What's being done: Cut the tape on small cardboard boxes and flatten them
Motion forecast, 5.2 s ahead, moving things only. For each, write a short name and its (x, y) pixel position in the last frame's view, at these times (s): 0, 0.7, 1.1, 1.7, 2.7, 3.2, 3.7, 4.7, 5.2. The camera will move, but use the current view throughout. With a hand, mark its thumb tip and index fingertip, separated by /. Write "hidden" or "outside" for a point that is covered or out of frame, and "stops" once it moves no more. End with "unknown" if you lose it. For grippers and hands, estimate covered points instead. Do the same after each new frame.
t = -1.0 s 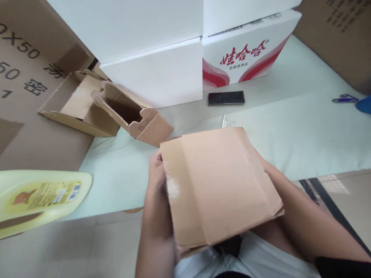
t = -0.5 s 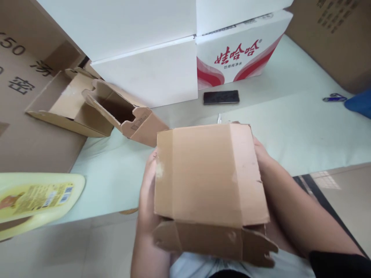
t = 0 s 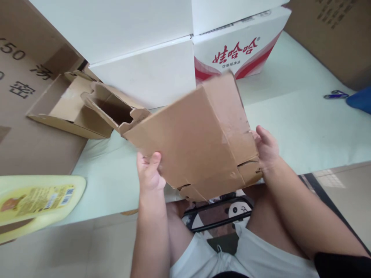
small brown cardboard box: (197, 143) (196, 84) (246, 48) (305, 5) hidden hidden hidden hidden hidden
small narrow taped cardboard box: (115, 110) (115, 110) (115, 110) (115, 110) (109, 122) (144, 191) (147, 177) (164, 159) (171, 128)
left hand: (162, 151)/(153, 140) (145, 151)/(137, 140) (148, 153)/(146, 144) (150, 149)/(153, 147) (118, 158)/(128, 161) (102, 171)/(89, 152) (137, 159)/(126, 140) (126, 150)/(130, 142) (142, 144)/(174, 148)
right hand: (254, 125)/(233, 136) (244, 139)/(248, 135) unknown

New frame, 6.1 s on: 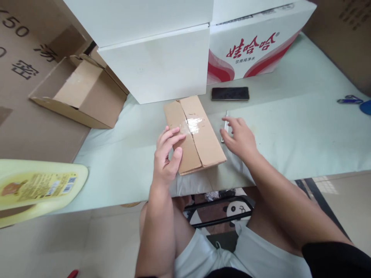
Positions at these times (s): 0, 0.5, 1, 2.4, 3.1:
small narrow taped cardboard box: (194, 134) (195, 134) (198, 134) (203, 137) (184, 134)
silver utility knife: (225, 126) (225, 115) (251, 120) (266, 107) hidden
left hand: (182, 148)/(187, 137) (182, 148)/(187, 137) (185, 148)/(192, 136) (187, 153)/(199, 139) (153, 146)/(147, 144)
right hand: (221, 130)/(220, 119) (233, 127)/(226, 116) (259, 114)/(253, 119) (253, 120)/(249, 115) (214, 148)/(211, 147)

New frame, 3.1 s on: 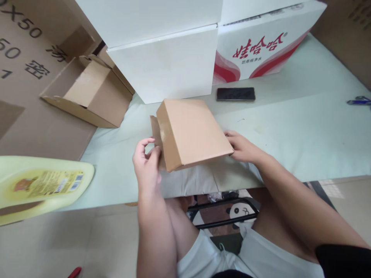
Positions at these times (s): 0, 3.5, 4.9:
small narrow taped cardboard box: (190, 133) (179, 132) outside
right hand: (220, 148)/(216, 147) (257, 126)/(229, 130) (367, 63)/outside

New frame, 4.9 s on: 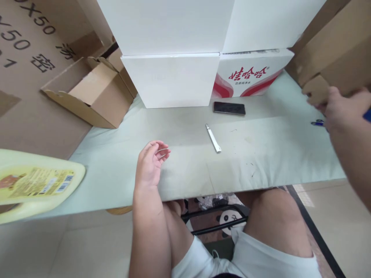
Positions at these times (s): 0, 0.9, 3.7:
small narrow taped cardboard box: (339, 58) (286, 80) (286, 80)
small cardboard box with long flaps: (92, 94) (92, 94) (195, 155)
left hand: (159, 143)/(160, 146) (127, 150)/(133, 152) (165, 134)/(153, 131)
right hand: (322, 96)/(336, 87) (142, 131)/(135, 129) (213, 170)/(226, 160)

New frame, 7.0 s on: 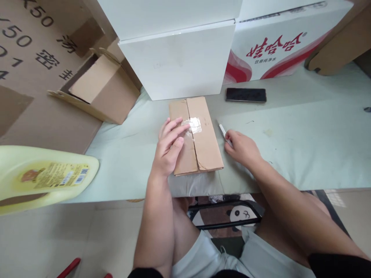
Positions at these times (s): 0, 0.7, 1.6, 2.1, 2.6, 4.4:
small cardboard box with long flaps: (196, 135) (218, 138) (211, 137) (211, 137) (210, 136) (217, 139)
silver utility knife: (224, 134) (261, 140) (243, 151) (242, 151) (240, 150) (272, 122)
left hand: (182, 137)/(190, 126) (213, 144)/(214, 135) (212, 143)/(213, 136) (210, 143)/(212, 130) (208, 143)/(210, 129) (209, 139)/(205, 128)
right hand: (227, 143)/(223, 141) (250, 141)/(245, 126) (232, 147)/(226, 147) (232, 147)/(224, 146) (229, 145)/(222, 146) (267, 128)/(260, 121)

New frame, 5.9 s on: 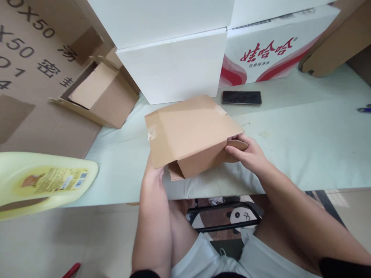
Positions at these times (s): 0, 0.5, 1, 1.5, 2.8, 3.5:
small cardboard box with long flaps: (194, 136) (190, 133) (193, 133) (202, 122) (193, 154) (218, 181)
left hand: (169, 140)/(166, 139) (167, 136)/(167, 138) (193, 159)/(181, 141) (177, 144)/(167, 144) unknown
right hand: (225, 147)/(228, 146) (229, 140)/(235, 149) (230, 138)/(237, 148) (226, 141)/(233, 151) (245, 144)/(228, 139) (236, 143)/(248, 143)

